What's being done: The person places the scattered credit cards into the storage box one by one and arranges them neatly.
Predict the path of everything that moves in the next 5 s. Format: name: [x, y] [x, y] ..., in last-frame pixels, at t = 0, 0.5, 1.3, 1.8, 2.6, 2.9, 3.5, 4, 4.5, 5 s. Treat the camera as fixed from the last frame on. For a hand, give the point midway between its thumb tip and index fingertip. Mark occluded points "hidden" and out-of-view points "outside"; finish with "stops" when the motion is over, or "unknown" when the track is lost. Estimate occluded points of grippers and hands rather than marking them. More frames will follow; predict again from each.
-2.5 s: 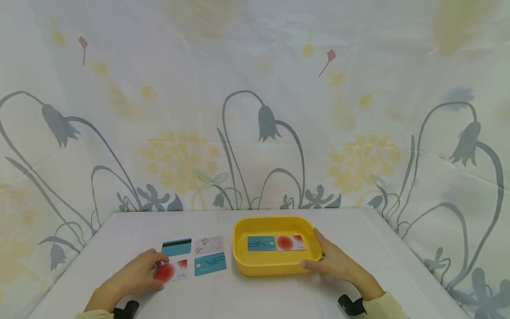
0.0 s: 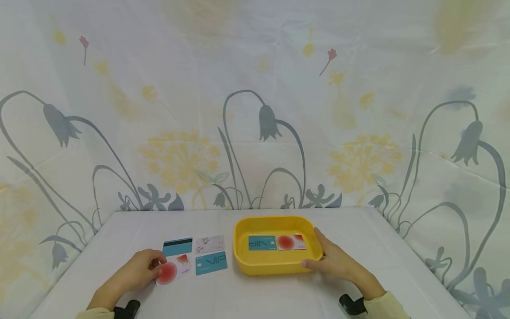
red and white card: [172, 269] [172, 270] [175, 269] [176, 268] [184, 263] [187, 262] [200, 259] [211, 249] [215, 242] [230, 241]
left hand: [168, 268] [168, 267] [173, 265] [175, 262] [182, 257] [186, 256] [198, 253] [209, 244] [214, 236] [229, 235]

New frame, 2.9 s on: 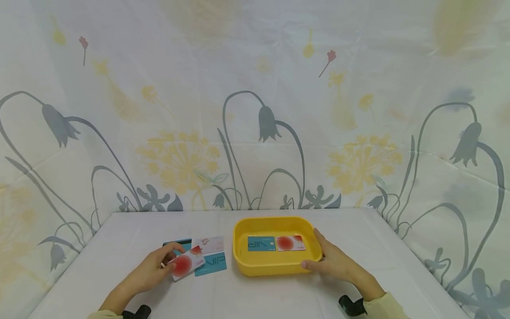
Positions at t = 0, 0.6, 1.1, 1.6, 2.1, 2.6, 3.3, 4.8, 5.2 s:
red and white card: [186, 263] [199, 260] [210, 250] [214, 243] [230, 242] [251, 244] [274, 248] [289, 251] [290, 252]
left hand: [185, 257] [197, 254] [208, 245] [213, 237] [228, 236] [248, 238] [272, 240] [286, 246] [286, 247]

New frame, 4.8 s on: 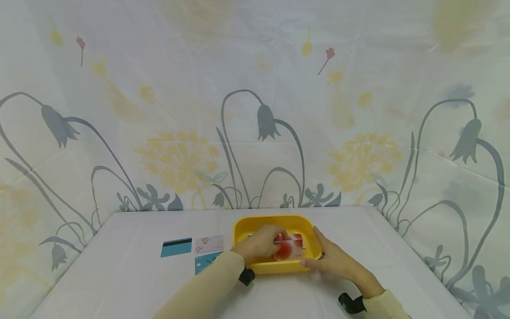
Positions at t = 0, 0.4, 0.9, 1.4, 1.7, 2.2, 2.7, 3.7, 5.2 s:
left hand: [286, 245] [286, 245] [287, 246] [289, 248] [291, 250] [292, 250] [291, 250] [275, 241] [196, 240]

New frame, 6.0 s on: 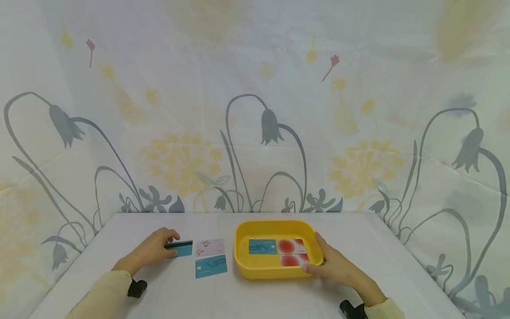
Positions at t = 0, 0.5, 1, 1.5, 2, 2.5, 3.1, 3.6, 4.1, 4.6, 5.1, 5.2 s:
teal card with black stripe: [178, 249] [178, 249] [178, 249] [178, 249] [176, 249] [175, 248] [174, 248] [174, 248] [175, 248] [180, 246] [196, 238] [198, 236]
left hand: [182, 246] [179, 248] [178, 249] [176, 250] [175, 249] [175, 249] [170, 247] [170, 246] [172, 244] [179, 241] [193, 233] [196, 232]

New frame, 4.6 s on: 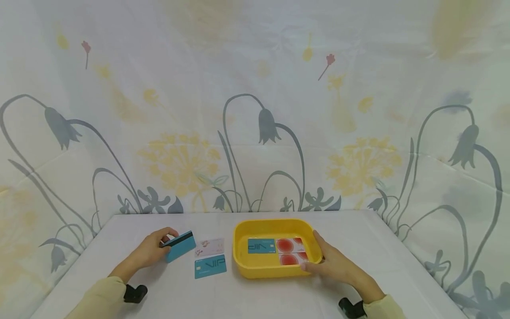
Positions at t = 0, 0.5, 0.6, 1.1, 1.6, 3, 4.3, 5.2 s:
teal card with black stripe: [179, 246] [195, 238] [197, 236] [207, 231] [217, 227] [258, 240] [266, 251] [265, 256]
left hand: [178, 242] [192, 233] [195, 232] [204, 227] [215, 224] [256, 234] [264, 245] [262, 248]

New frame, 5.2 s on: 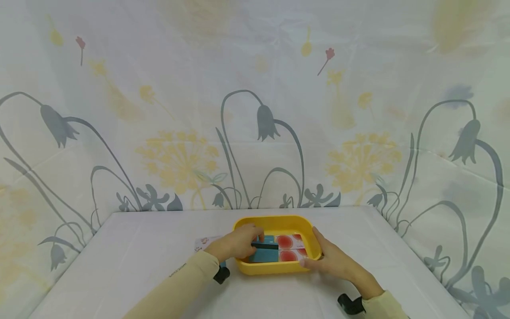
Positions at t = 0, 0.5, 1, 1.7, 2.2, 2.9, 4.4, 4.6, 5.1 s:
left hand: [261, 245] [260, 247] [259, 248] [258, 250] [259, 252] [259, 251] [243, 238] [235, 240] [215, 247]

